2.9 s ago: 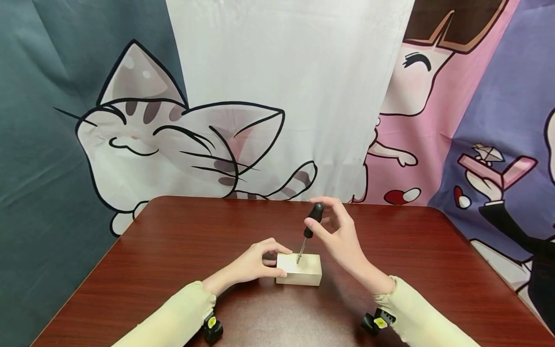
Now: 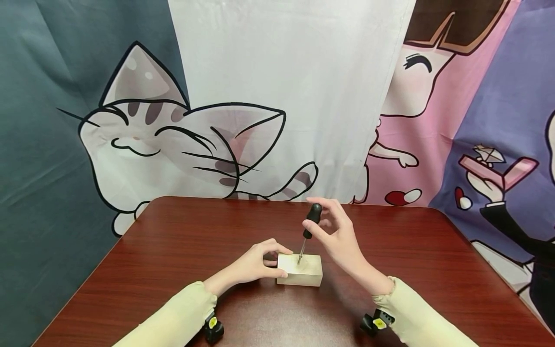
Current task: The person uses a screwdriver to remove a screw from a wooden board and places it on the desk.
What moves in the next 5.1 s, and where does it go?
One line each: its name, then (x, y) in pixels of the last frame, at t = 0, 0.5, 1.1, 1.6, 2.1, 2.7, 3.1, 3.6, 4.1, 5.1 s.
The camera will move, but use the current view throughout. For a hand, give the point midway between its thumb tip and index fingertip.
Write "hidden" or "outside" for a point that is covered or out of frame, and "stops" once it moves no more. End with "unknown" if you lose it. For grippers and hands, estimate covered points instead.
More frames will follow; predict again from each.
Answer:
black-handled screwdriver: (310, 229) (309, 228) (310, 230) (311, 229) (308, 229) (309, 229) (309, 228) (309, 229) (311, 228) (330, 232)
right hand: (305, 213) (311, 208) (308, 211) (310, 208) (310, 209) (306, 211) (310, 208) (307, 210) (312, 207) (337, 227)

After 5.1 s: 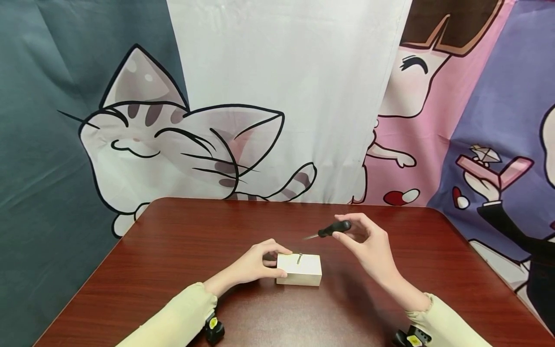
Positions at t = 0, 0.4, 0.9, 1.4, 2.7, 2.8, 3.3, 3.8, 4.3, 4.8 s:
black-handled screwdriver: (329, 231) (343, 242) (357, 254) (359, 268) (358, 278) stops
left hand: (289, 267) (289, 267) (289, 267) (288, 263) (299, 260) stops
right hand: (336, 227) (351, 242) (366, 258) (364, 275) (364, 293) stops

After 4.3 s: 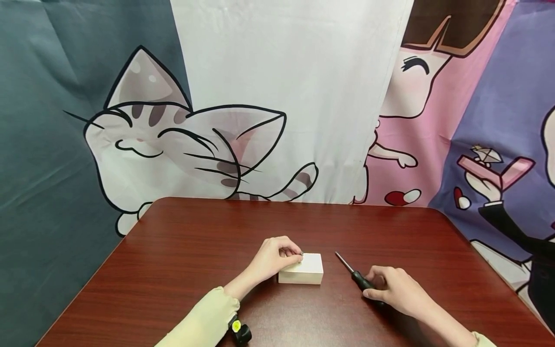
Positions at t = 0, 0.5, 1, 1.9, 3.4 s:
small metal screw: (301, 256) (301, 257) (300, 257) (256, 259) (229, 260)
left hand: (302, 259) (301, 258) (299, 256) (256, 261) (227, 262)

